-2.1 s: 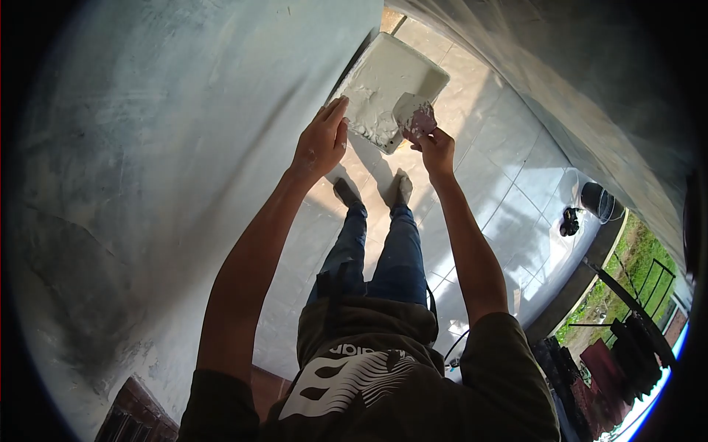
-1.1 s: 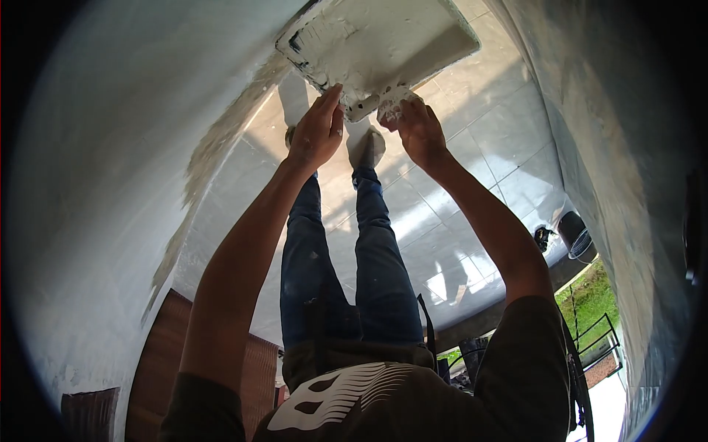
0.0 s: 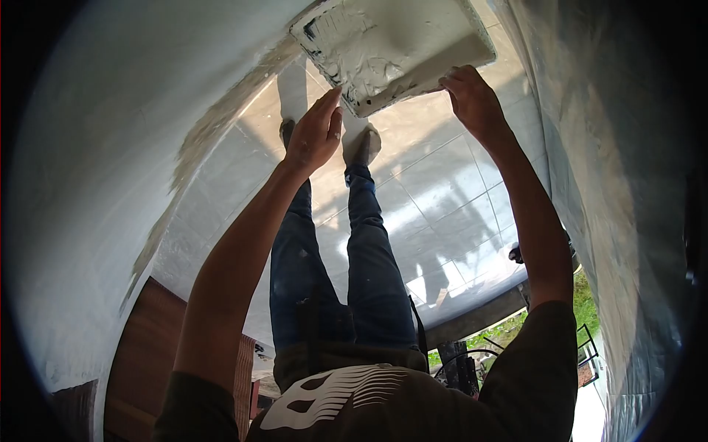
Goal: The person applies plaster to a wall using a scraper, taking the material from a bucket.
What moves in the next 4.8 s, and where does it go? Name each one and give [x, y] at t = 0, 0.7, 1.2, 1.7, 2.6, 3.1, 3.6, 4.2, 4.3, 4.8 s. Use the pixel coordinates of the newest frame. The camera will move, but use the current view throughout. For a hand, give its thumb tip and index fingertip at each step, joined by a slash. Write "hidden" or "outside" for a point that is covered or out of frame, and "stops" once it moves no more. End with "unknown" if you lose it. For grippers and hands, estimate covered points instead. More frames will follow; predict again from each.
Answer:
pink plaster-covered scraper: [434, 86] [393, 89] [379, 62] [350, 56] [340, 29] outside [634, 53] hidden hidden hidden
left hand: [340, 110]/[338, 88] [326, 113]/[324, 91] [312, 104]/[309, 85] unknown
right hand: [450, 87]/[443, 80] [411, 85]/[403, 85] [385, 73]/[386, 70] [351, 66]/[358, 68] [333, 35]/[342, 27] [406, 1]/outside [628, 97]/[635, 77] unknown

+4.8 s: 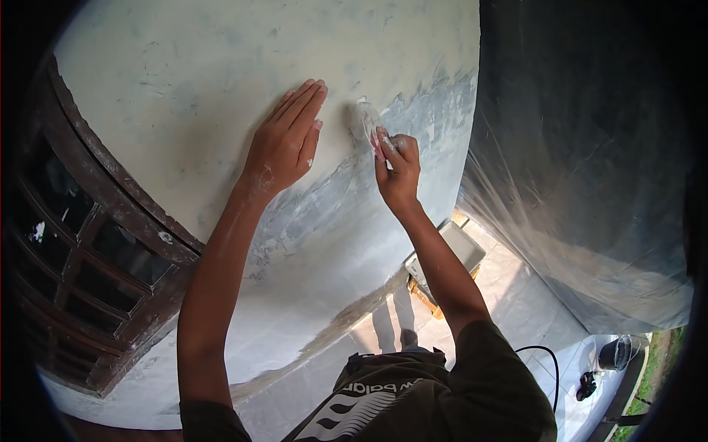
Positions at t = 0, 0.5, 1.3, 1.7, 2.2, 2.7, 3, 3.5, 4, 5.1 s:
pink plaster-covered scraper: [368, 125] [356, 143] [338, 168] [331, 170] [355, 146] [352, 136] [337, 163] [321, 188] [316, 198] [314, 207]
left hand: [315, 122]/[323, 90] [317, 108]/[332, 79] [318, 103]/[335, 78] [316, 94]/[342, 71] unknown
right hand: [381, 154]/[378, 130] [357, 166]/[354, 143] [340, 184]/[342, 162] [331, 191]/[330, 171] [348, 168]/[352, 147] [342, 163]/[348, 140] [333, 189]/[337, 166] [318, 208]/[322, 184] [318, 217]/[320, 196] [316, 223]/[319, 205]

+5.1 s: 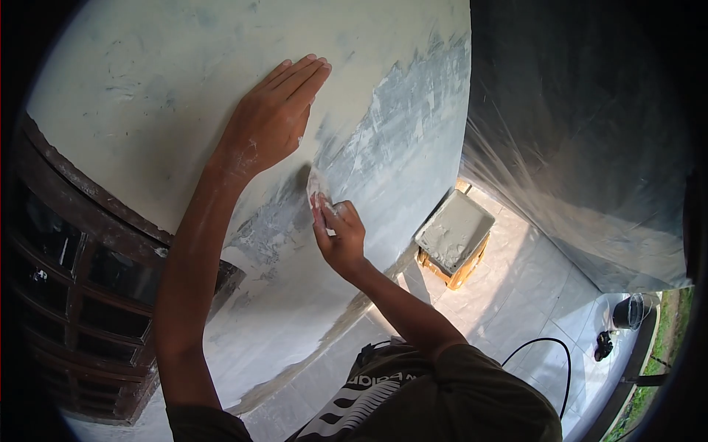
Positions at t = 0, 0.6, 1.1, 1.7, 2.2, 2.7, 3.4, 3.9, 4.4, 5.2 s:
pink plaster-covered scraper: [317, 193] [339, 166] [307, 181] [328, 176] [289, 222] [285, 224] [305, 215] [316, 203] [322, 176] [356, 159]
right hand: [322, 210]/[322, 191] [336, 190]/[339, 164] [309, 206]/[311, 181] [329, 203]/[330, 177] [300, 237]/[296, 217] [287, 238]/[284, 218] [312, 229]/[309, 208] [319, 217]/[317, 198] [316, 204]/[315, 183] [350, 178]/[352, 155]

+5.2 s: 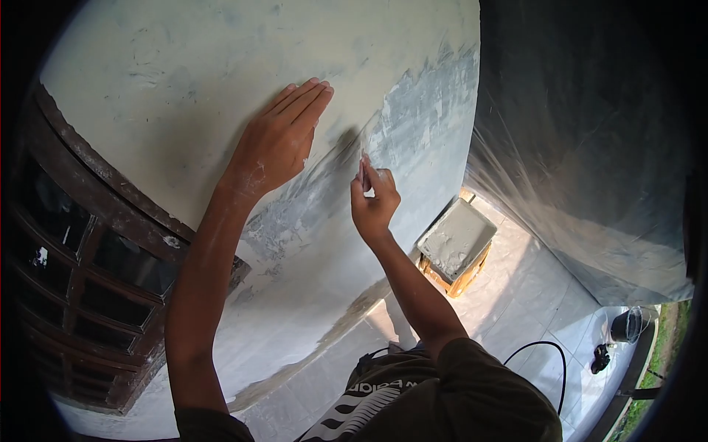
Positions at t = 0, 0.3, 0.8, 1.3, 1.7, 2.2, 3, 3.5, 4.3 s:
pink plaster-covered scraper: [364, 161] [333, 176] [390, 181] [470, 181] [488, 204] [472, 249] [480, 256] [488, 259] [466, 258]
left hand: [308, 120]/[327, 92] [314, 120]/[337, 92] [331, 124]/[347, 98] [434, 143]/[442, 124] [459, 185]/[460, 174] [448, 240]/[448, 232] [448, 260]/[448, 253] [447, 265]/[446, 257] [438, 268]/[437, 260]
right hand: [357, 179]/[361, 157] [326, 200]/[328, 178] [400, 191]/[394, 179] [481, 190]/[477, 180] [494, 211]/[490, 205] [479, 256]/[476, 253] [484, 261]/[483, 258] [493, 263]/[491, 261] [470, 253]/[470, 255]

